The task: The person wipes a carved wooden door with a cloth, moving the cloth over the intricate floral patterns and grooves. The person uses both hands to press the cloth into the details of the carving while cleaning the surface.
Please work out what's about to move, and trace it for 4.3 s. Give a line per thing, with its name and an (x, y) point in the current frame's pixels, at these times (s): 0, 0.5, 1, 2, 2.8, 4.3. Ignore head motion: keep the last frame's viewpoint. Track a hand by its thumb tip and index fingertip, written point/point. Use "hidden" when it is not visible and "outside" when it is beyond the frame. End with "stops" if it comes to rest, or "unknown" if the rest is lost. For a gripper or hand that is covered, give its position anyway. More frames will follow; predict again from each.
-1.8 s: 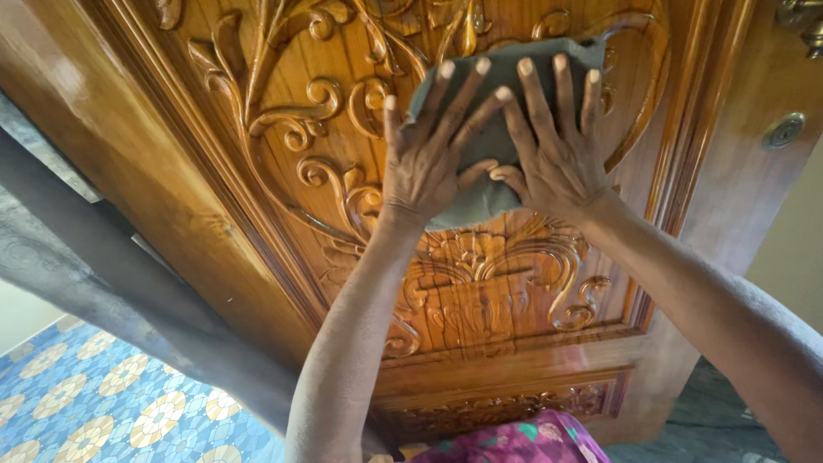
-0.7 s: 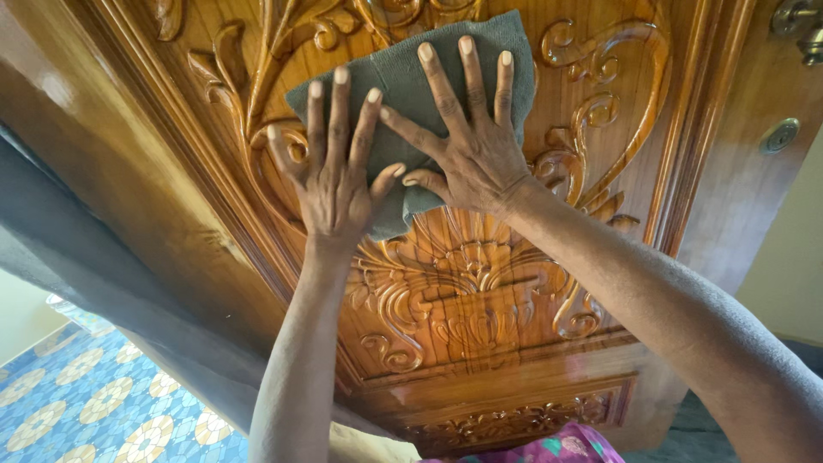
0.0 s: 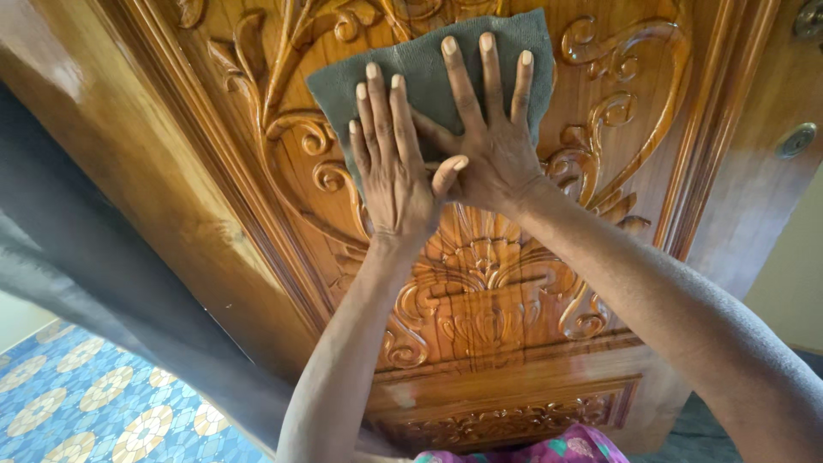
grey-green cloth: (431, 113) (410, 103) (316, 108) (319, 58) (409, 34) (493, 29)
left hand: (469, 167)/(397, 87) (439, 161)/(379, 76) (335, 167)/(266, 89) (333, 85)/(260, 18) (419, 43)/outside (510, 60)/outside
right hand: (410, 170)/(396, 103) (394, 170)/(394, 91) (314, 176)/(280, 99) (329, 107)/(293, 33) (428, 77)/outside (618, 56)/outside

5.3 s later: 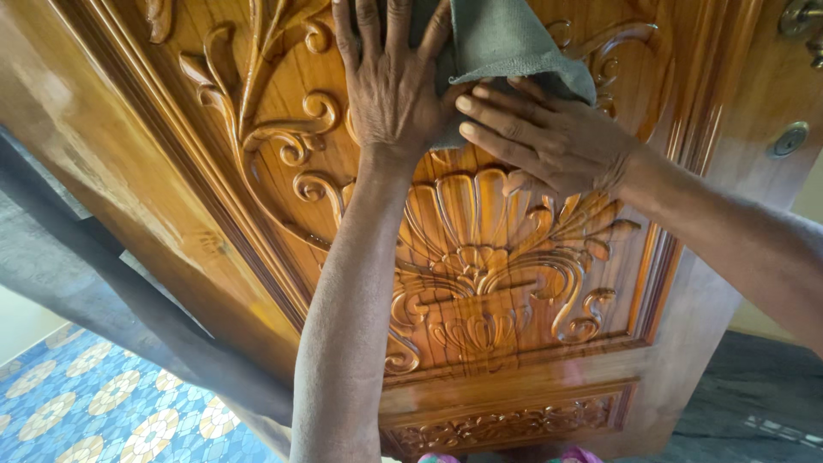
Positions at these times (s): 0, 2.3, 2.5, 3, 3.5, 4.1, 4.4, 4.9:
grey-green cloth: (473, 58) (468, 52) (483, 55) (549, 88) (521, 113) (416, 137) (387, 172) (397, 224)
left hand: (493, 75)/outside (482, 72)/outside (500, 80)/outside (547, 129)/(547, 39) (524, 158)/(517, 77) (442, 177)/(391, 102) (412, 213)/(364, 147) (414, 268)/(375, 219)

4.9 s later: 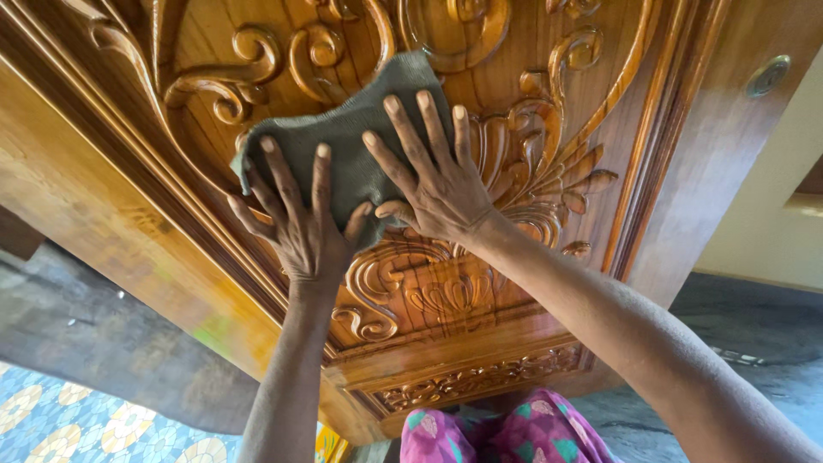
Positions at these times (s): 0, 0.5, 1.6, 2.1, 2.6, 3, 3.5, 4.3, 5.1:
grey-green cloth: (350, 154) (409, 193) (529, 203) (478, 208) (400, 240) (385, 263) (410, 279) (501, 281) (512, 310)
left hand: (375, 203)/(324, 149) (424, 228)/(401, 183) (518, 229)/(536, 190) (473, 243)/(475, 204) (411, 267)/(405, 234) (405, 291)/(388, 261) (428, 307)/(413, 283) (501, 300)/(497, 277) (503, 337)/(501, 306)
right hand: (378, 215)/(370, 141) (428, 233)/(438, 167) (526, 235)/(567, 179) (475, 242)/(490, 177) (414, 274)/(417, 214) (403, 303)/(399, 248) (430, 313)/(425, 267) (507, 304)/(513, 262) (507, 335)/(516, 295)

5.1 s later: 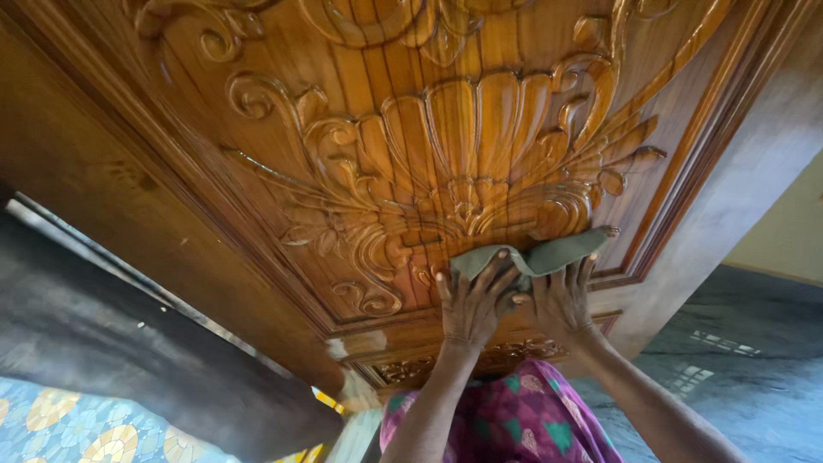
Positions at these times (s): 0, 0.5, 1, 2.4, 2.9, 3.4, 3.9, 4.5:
grey-green cloth: (527, 268) (505, 295) (483, 319) (405, 359) (441, 355) (499, 332) (588, 319) (620, 313)
left hand: (513, 295)/(515, 263) (495, 319)/(495, 288) (481, 342)/(473, 315) (414, 371)/(386, 350) (449, 376)/(433, 350) (505, 367)/(491, 331) (567, 357)/(576, 321) (605, 351)/(610, 318)
right hand: (517, 294)/(533, 252) (499, 318)/(515, 280) (483, 349)/(492, 309) (422, 393)/(409, 352) (456, 387)/(451, 350) (502, 363)/(508, 326) (574, 347)/(593, 314) (599, 336)/(619, 313)

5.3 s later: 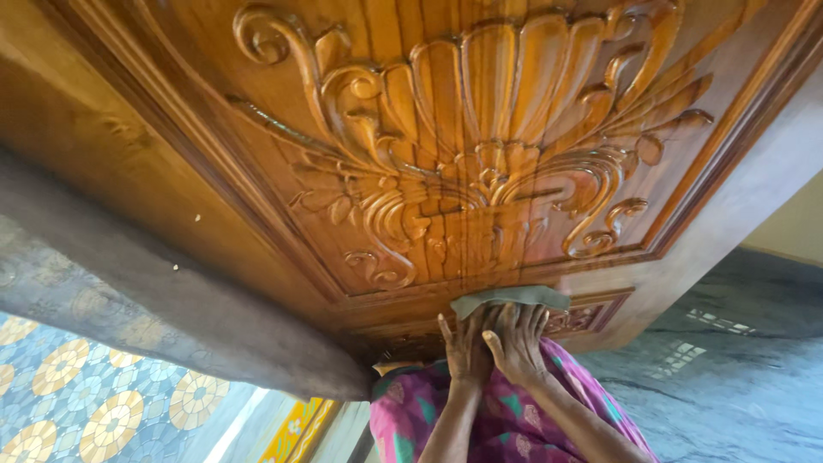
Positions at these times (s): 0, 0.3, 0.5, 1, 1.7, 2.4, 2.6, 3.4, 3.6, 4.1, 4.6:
grey-green cloth: (507, 307) (466, 310) (446, 307) (440, 309) (463, 275) (473, 62) (463, 42) outside outside outside outside
left hand: (491, 334)/(492, 306) (461, 335)/(457, 307) (446, 331)/(435, 304) (450, 330)/(428, 303) (465, 309)/(445, 278) (477, 145)/(435, 65) (457, 146)/(415, 52) (522, 48)/outside (531, 63)/outside (459, 43)/outside outside
right hand: (486, 333)/(516, 296) (449, 342)/(470, 298) (432, 344)/(446, 297) (445, 346)/(451, 303) (457, 302)/(472, 260) (469, 120)/(497, 39) (463, 81)/(489, 19) (480, 87)/outside (498, 78)/outside (452, 64)/outside (397, 29)/outside

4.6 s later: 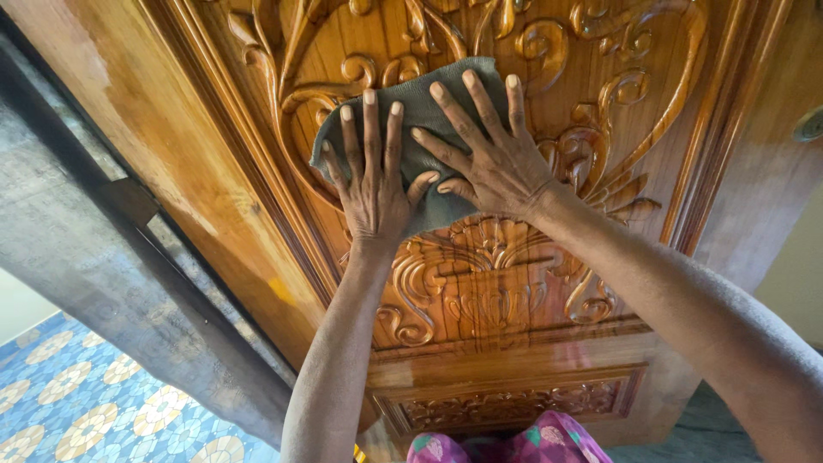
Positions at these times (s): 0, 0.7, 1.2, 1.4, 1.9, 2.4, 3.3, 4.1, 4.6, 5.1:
grey-green cloth: (411, 144) (460, 95) (482, 92) (483, 93) (474, 92) (479, 102) (482, 137) (441, 135) (375, 136) (333, 143)
left hand: (444, 178)/(397, 109) (482, 140)/(468, 54) (515, 134)/(501, 39) (512, 132)/(499, 37) (520, 123)/(486, 40) (518, 145)/(495, 64) (518, 184)/(499, 107) (475, 182)/(455, 100) (410, 180)/(382, 102) (361, 187)/(334, 109)
right hand: (434, 193)/(413, 136) (499, 150)/(482, 85) (580, 132)/(602, 57) (537, 171)/(547, 99) (481, 138)/(478, 47) (492, 146)/(492, 58) (497, 183)/(497, 107) (453, 185)/(451, 101) (385, 190)/(376, 103) (336, 205)/(320, 112)

